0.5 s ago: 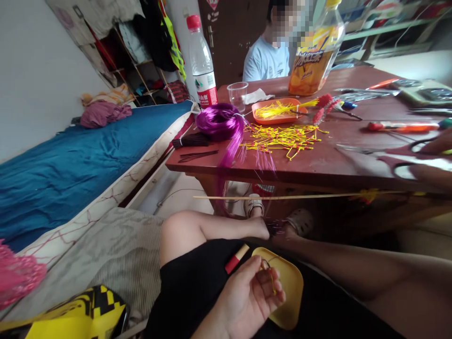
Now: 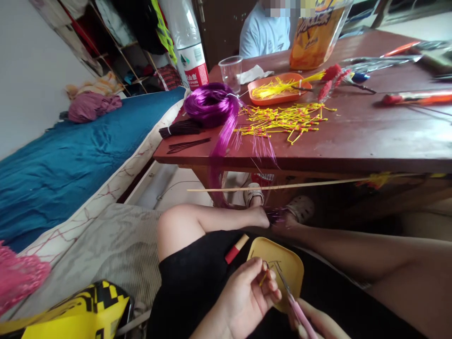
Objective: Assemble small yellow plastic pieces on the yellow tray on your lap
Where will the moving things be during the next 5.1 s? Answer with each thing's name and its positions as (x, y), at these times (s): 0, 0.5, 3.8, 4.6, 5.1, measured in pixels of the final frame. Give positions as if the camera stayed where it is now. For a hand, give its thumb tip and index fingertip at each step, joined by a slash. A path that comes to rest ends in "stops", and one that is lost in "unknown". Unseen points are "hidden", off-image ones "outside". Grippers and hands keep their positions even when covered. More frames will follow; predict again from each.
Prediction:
pink-handled scissors: hidden (279, 291) hidden (412, 138) (412, 138)
small yellow piece on a dark wire: (265, 275) (263, 280) hidden (272, 277) (277, 283)

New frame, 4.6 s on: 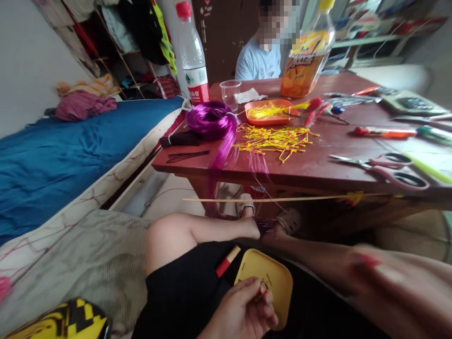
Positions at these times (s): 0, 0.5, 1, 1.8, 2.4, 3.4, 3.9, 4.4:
red lighter: hidden (281, 300) (282, 302) (283, 301) (285, 301) hidden hidden (433, 140)
small yellow piece on a dark wire: (264, 290) (269, 296) (268, 296) (269, 295) (270, 295) hidden (260, 289) (272, 282)
left hand: (262, 278)/(262, 291) (269, 286)/(268, 302) (270, 289)/(268, 303) stops

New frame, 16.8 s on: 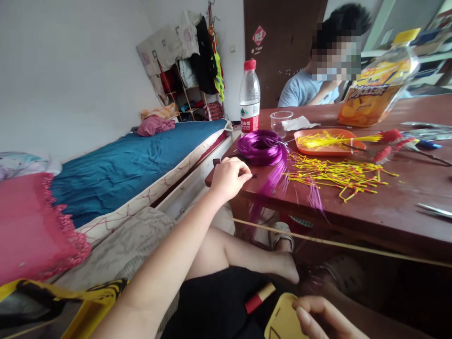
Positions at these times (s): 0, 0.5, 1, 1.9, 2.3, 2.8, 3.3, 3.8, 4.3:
thin dark wire: (249, 175) (243, 156) outside outside stops
left hand: (250, 176)/(251, 178) (243, 157)/(245, 162) (295, 329)/outside outside outside (294, 337)/outside (294, 337)/outside (292, 335)/outside (295, 336)/outside

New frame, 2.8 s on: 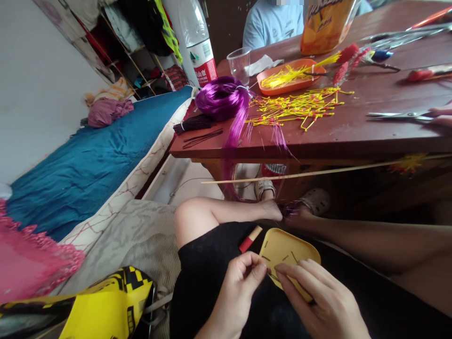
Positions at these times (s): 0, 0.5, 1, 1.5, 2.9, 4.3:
thin dark wire: (272, 271) (271, 271) (272, 273) (272, 272) (278, 276) (279, 279)
left hand: (268, 261)/(268, 271) (268, 261)/(268, 274) (267, 260)/(267, 277) (269, 260)/(270, 285) (270, 273)/(273, 284) (268, 275)/(273, 283)
right hand: (284, 273)/(276, 272) (281, 274)/(275, 274) (283, 275)/(277, 268) (278, 276)/(274, 279) (287, 282)/(284, 277) (286, 283)/(285, 282)

